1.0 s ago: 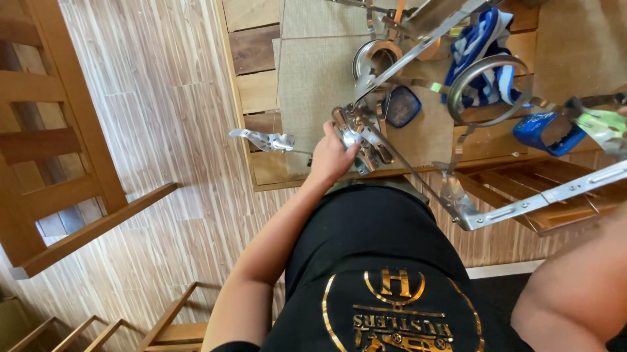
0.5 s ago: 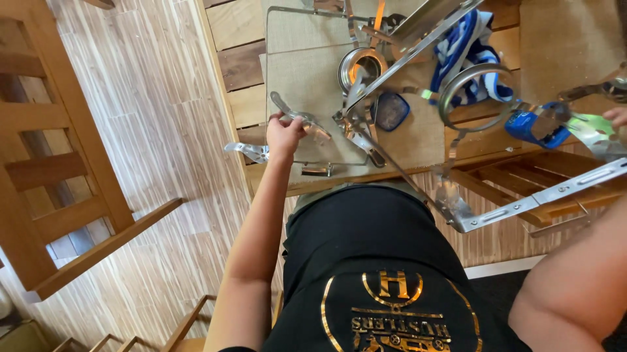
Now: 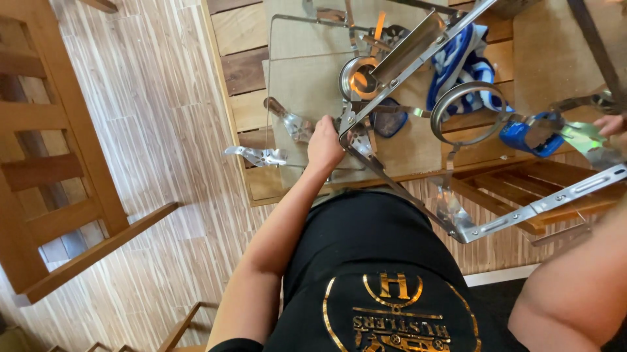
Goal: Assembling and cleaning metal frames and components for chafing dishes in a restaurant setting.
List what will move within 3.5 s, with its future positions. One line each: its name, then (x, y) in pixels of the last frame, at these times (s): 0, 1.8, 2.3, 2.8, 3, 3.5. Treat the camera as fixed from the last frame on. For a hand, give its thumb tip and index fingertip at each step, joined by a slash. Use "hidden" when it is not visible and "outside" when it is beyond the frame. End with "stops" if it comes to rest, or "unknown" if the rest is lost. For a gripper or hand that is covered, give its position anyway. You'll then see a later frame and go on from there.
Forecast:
rectangular steel chafing dish frame with burner ring: (480, 112) hidden hidden (481, 132) (458, 133) (428, 139)
curved steel chafing dish leg: (361, 145) (303, 135) (315, 119) stops
curved steel chafing dish leg: hidden (301, 133) (310, 113) (264, 125) (272, 98) (335, 50)
left hand: (342, 134)/(330, 120) (294, 108)/(301, 112) (300, 99)/(309, 108) (255, 101)/(260, 102) (265, 76)/(267, 66) (323, 5)/(366, 22)

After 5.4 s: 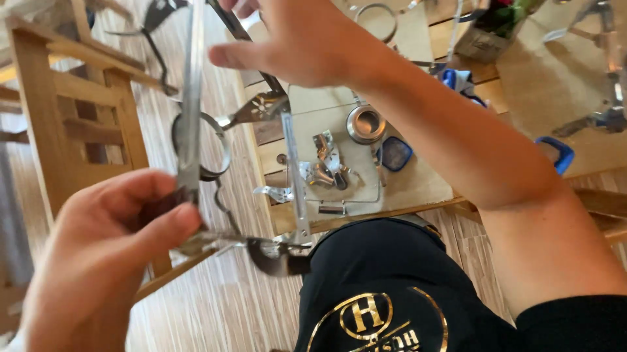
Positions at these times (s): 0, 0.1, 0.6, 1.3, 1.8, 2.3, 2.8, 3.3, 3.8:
rectangular steel chafing dish frame with burner ring: (230, 142) (236, 153) (196, 178) (174, 238) (216, 155) (287, 159) (281, 152) (294, 132) (290, 130)
curved steel chafing dish leg: (196, 235) (198, 231) (151, 276) (151, 307) (208, 219) (254, 255) hidden hidden hidden
thin wire rack with handle: (338, 147) (338, 147) (333, 143) (362, 147) (359, 150) (363, 144) stops
left hand: (190, 213)/(190, 195) (195, 200)/(198, 185) (135, 251)/(142, 242) (135, 281)/(141, 280) (204, 194)/(204, 192) (244, 250)/(251, 232) (247, 240)/(248, 234) (304, 207)/(300, 204) (307, 211)/(308, 205)
right hand: (217, 54)/(228, 2) (243, 85)/(243, 27) (343, 192)/(341, 181) (381, 202)/(381, 202) (385, 204)/(387, 186) (353, 184)/(345, 176) (345, 136)/(341, 125) (340, 94)/(335, 84) (340, 101)/(345, 74)

